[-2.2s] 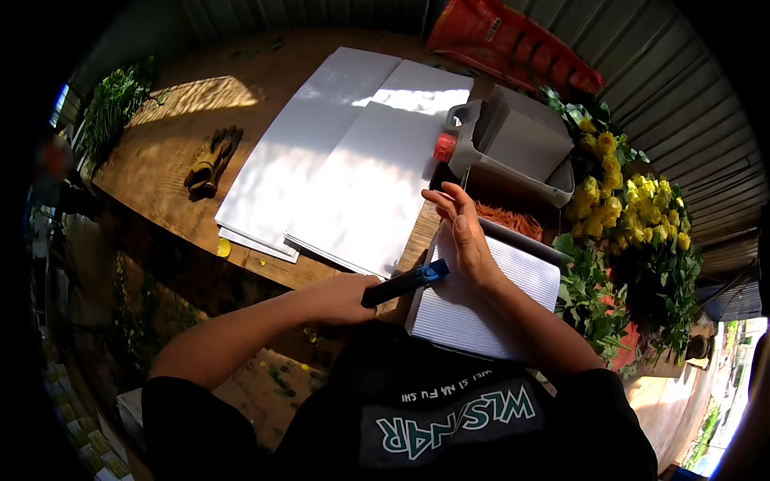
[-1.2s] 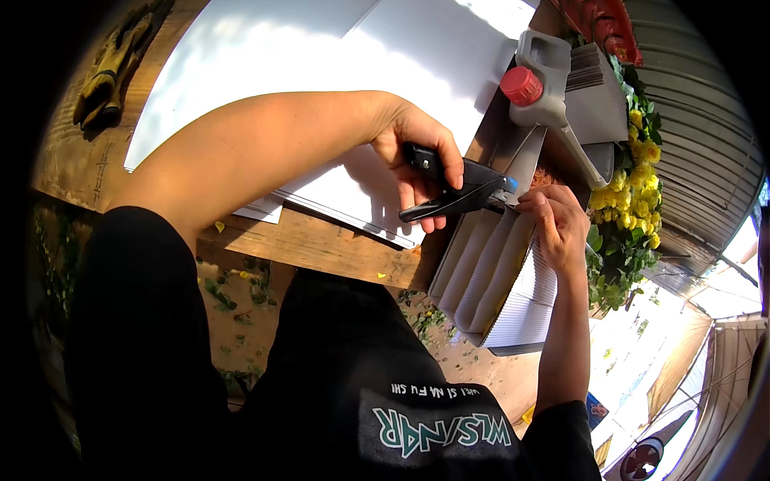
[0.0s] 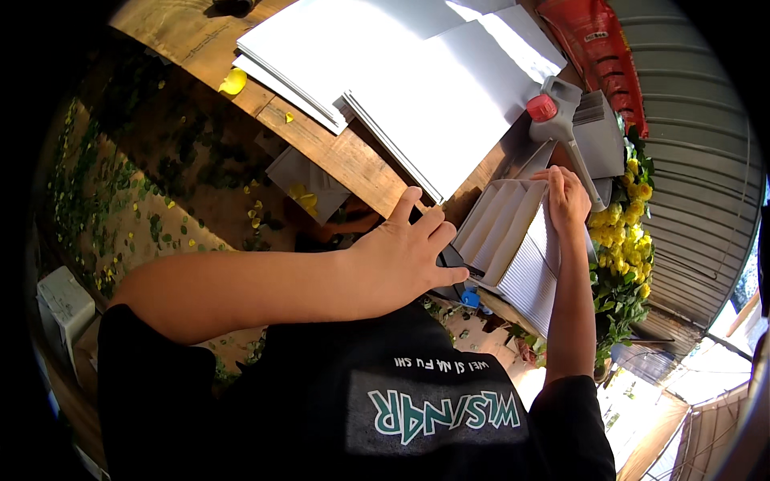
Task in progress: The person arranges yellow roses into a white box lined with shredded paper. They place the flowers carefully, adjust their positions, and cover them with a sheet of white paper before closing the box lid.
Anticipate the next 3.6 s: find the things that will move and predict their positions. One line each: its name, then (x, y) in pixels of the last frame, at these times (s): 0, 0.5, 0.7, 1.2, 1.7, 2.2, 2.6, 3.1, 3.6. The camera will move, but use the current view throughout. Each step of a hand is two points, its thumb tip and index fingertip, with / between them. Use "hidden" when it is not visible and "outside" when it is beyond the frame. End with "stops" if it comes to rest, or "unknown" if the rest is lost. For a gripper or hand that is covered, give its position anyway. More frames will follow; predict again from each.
black and blue stapler: (448, 259) (440, 266) (451, 257) (406, 277) (393, 308) (390, 303) (461, 256) (589, 321) (564, 315)
yellow rose bunch wrapped in white corrugated paper: (520, 247) (528, 252) (532, 245) (521, 247) (513, 249) (507, 244) (562, 256) (563, 288) (503, 221)
left hand: (426, 265)/(463, 268) (419, 243)/(419, 233) (415, 233)/(426, 225) (368, 302)/(380, 257) (346, 324)/(375, 283) (346, 320)/(377, 279) (441, 310)/(445, 227) (585, 337)/(587, 304) (571, 218)/(554, 200)
right hand: (555, 167)/(537, 178) (553, 165)/(537, 175) (557, 160)/(540, 170) (566, 176)/(550, 186) (570, 183)/(553, 197) (568, 186)/(550, 195) (571, 251)/(562, 235) (567, 356)/(567, 324) (553, 338)/(542, 333)

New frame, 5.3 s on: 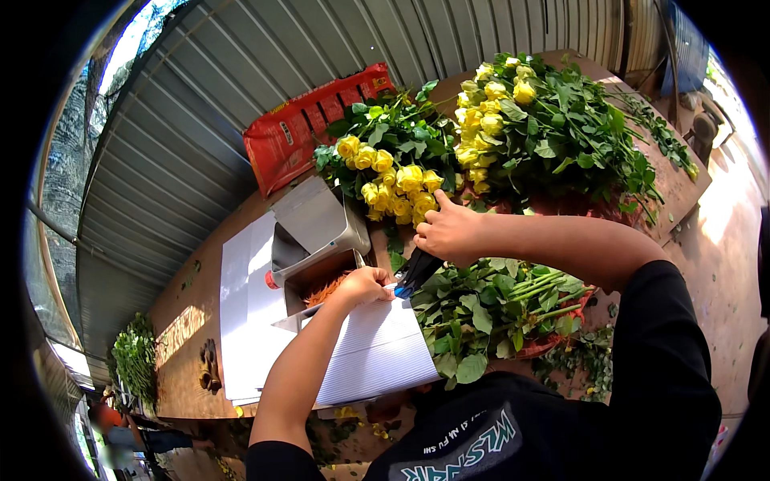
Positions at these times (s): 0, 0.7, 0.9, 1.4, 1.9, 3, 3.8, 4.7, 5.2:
black and blue stapler: (419, 269) (421, 269) (423, 273) (436, 243) (462, 347) (462, 377) (410, 240) (406, 246) (403, 250)
yellow rose bunch wrapped in white corrugated paper: (391, 339) (397, 340) (397, 341) (390, 331) (398, 318) (399, 316) (403, 330) stops
left hand: (391, 296)/(387, 292) (398, 296)/(386, 291) (398, 296)/(387, 290) (387, 296)/(383, 281) (423, 372)/(420, 357) (420, 361)/(418, 367) outside outside (393, 439)/(395, 424)
right hand: (451, 251)/(433, 238) (456, 250)/(427, 244) (449, 255)/(431, 243) (466, 250)/(457, 231) (465, 381)/(464, 355) (454, 394)/(476, 403) (428, 253)/(424, 224) (329, 260)/(341, 256) (325, 249)/(332, 247)

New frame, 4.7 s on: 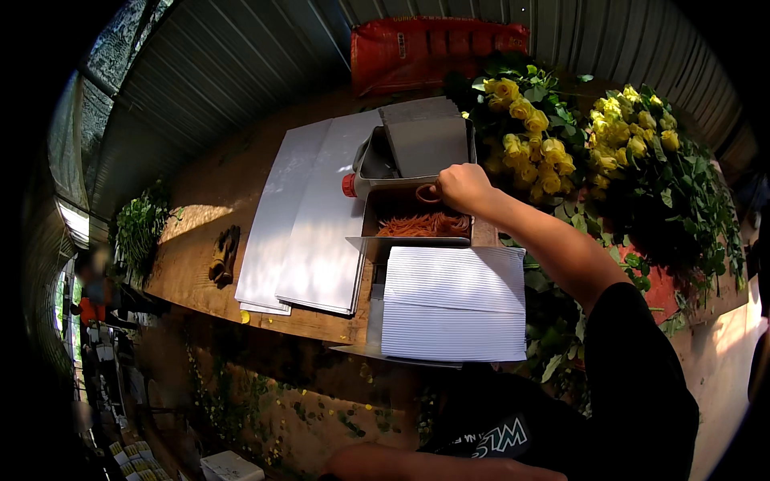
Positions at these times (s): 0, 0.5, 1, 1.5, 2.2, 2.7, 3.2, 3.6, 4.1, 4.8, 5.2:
yellow rose bunch wrapped in white corrugated paper: (481, 303) (481, 303) (481, 303) (481, 303) (506, 287) (479, 297) (481, 297) (486, 284) (496, 263) (509, 279) (500, 283)
orange rubber band: (427, 194) (452, 188) (654, 354) hidden hidden hidden (605, 273) (581, 221) hidden hidden hidden
left hand: outside (492, 425)/(508, 411) (451, 364)/(446, 358) (597, 240)/(579, 226) (599, 275)/(576, 259) (576, 334)/(573, 271) (572, 316)/(588, 274) (565, 295)/(580, 242) (570, 259)/(578, 213) (591, 312)/(620, 235) (583, 317)/(617, 256)
right hand: (435, 192)/(449, 193) (455, 180)/(458, 181) (670, 345)/(657, 355) (611, 343)/(601, 347) (606, 308)/(597, 312) (603, 290)/(599, 278) (605, 257)/(606, 247) (606, 211)/(604, 200) (581, 337)/(574, 318) (615, 315)/(601, 319) (614, 304)/(599, 295)

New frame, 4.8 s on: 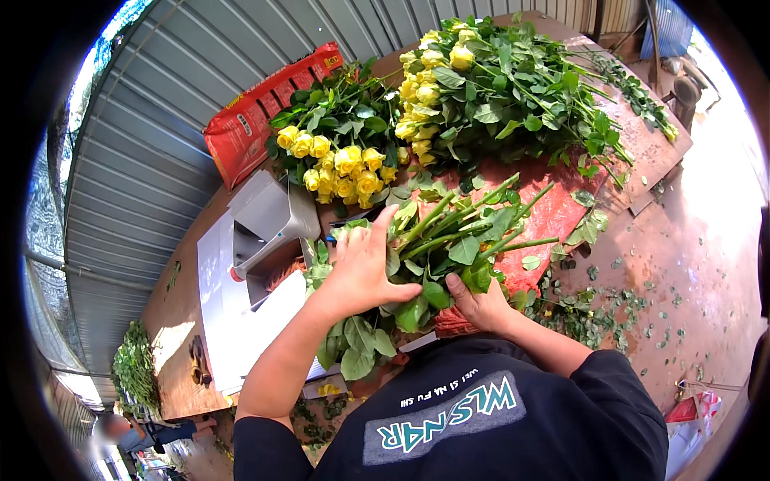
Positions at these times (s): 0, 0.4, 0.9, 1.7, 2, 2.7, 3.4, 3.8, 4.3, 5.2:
yellow rose bunch wrapped in white corrugated paper: (343, 295) (347, 298) (352, 302) (364, 321) (361, 318) (361, 328) (360, 322) (359, 326) (354, 324) (349, 318)
orange rubber band: hidden hidden hidden (438, 270) (401, 232) (453, 292) (455, 287) (455, 288) (423, 303) (412, 303)
left hand: (410, 291)/(393, 207) (434, 290)/(420, 221) (425, 277)/(422, 240) (428, 297)/(439, 264) (422, 289)/(435, 269) (424, 294)/(434, 278) (419, 303)/(426, 291) (418, 304)/(426, 291) (393, 306)/(397, 290) (382, 301)/(382, 286)
right hand: (448, 277)/(450, 283) (462, 261)/(456, 256) (463, 261)/(458, 258) (445, 265)/(454, 271) (327, 178)/(353, 159) (469, 338)/(468, 325) (491, 262)/(501, 255) (496, 266)/(509, 257) (482, 329)/(479, 323) (435, 347)/(424, 339)

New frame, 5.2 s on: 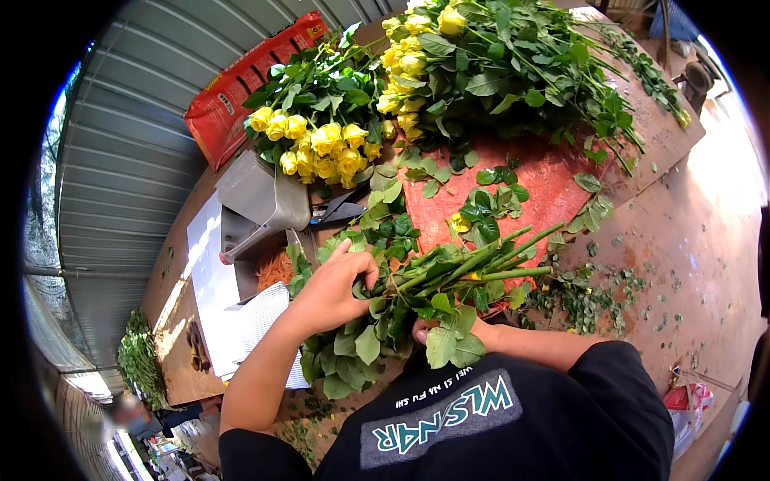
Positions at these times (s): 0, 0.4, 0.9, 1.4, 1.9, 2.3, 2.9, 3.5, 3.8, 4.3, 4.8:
yellow rose bunch wrapped in white corrugated paper: (331, 315) (333, 319) (330, 322) (336, 330) (334, 329) (334, 326) (331, 322) (280, 362) (314, 329) outside outside
orange rubber band: (398, 295) (422, 297) (410, 296) (420, 312) (416, 299) (415, 314) (425, 312) hidden hidden hidden hidden
left hand: (363, 299)/(362, 284) (392, 289)/(398, 280) (398, 316)/(398, 311) (389, 332)/(387, 327) (392, 322)/(391, 316) (394, 321)/(391, 316) (402, 319)/(401, 307) (234, 307)/(234, 304) (246, 292)/(253, 298) (224, 315)/(233, 313) (518, 468)/(543, 462)
right hand: (421, 341)/(410, 332) (375, 359)/(386, 346) (379, 258)/(384, 234) (441, 272)/(459, 269) (454, 268)/(474, 256) (418, 276)/(431, 268) (410, 251)/(415, 248) (299, 347)/(288, 342) (248, 349)/(258, 338) unknown

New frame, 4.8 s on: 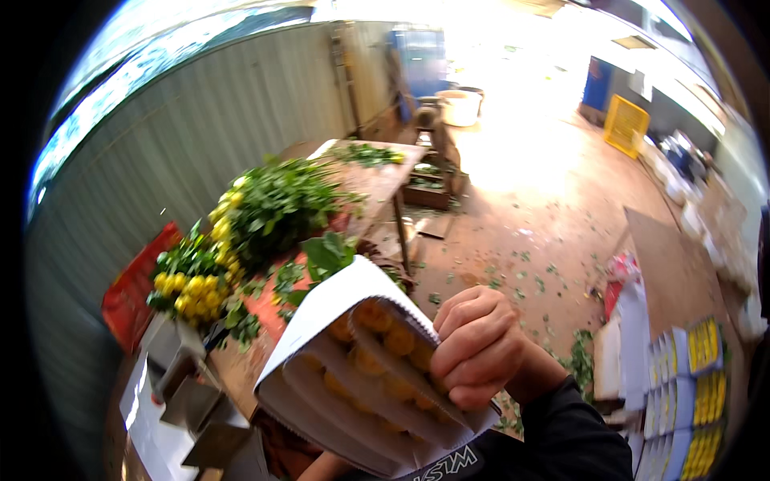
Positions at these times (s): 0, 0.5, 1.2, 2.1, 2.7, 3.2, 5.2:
yellow rose bunch wrapped in white corrugated paper: (367, 361) (599, 310) (657, 283) hidden hidden hidden hidden
large white corrugated paper sheet: (156, 433) (156, 433) (156, 433) (156, 433) (156, 433) (156, 433) (165, 399)
left hand: (381, 378)/(415, 371) (544, 302)/(555, 297) (506, 286)/(512, 286) (470, 346)/(464, 343) (215, 430)/(194, 427) (239, 417)/(231, 425) (108, 392)/(118, 382)
right hand: (443, 395)/(451, 383) (585, 405)/(600, 374) (620, 329)/(618, 321) (633, 343)/(630, 344) (414, 349)/(411, 347) (200, 337)/(197, 333) (140, 279)/(131, 265)

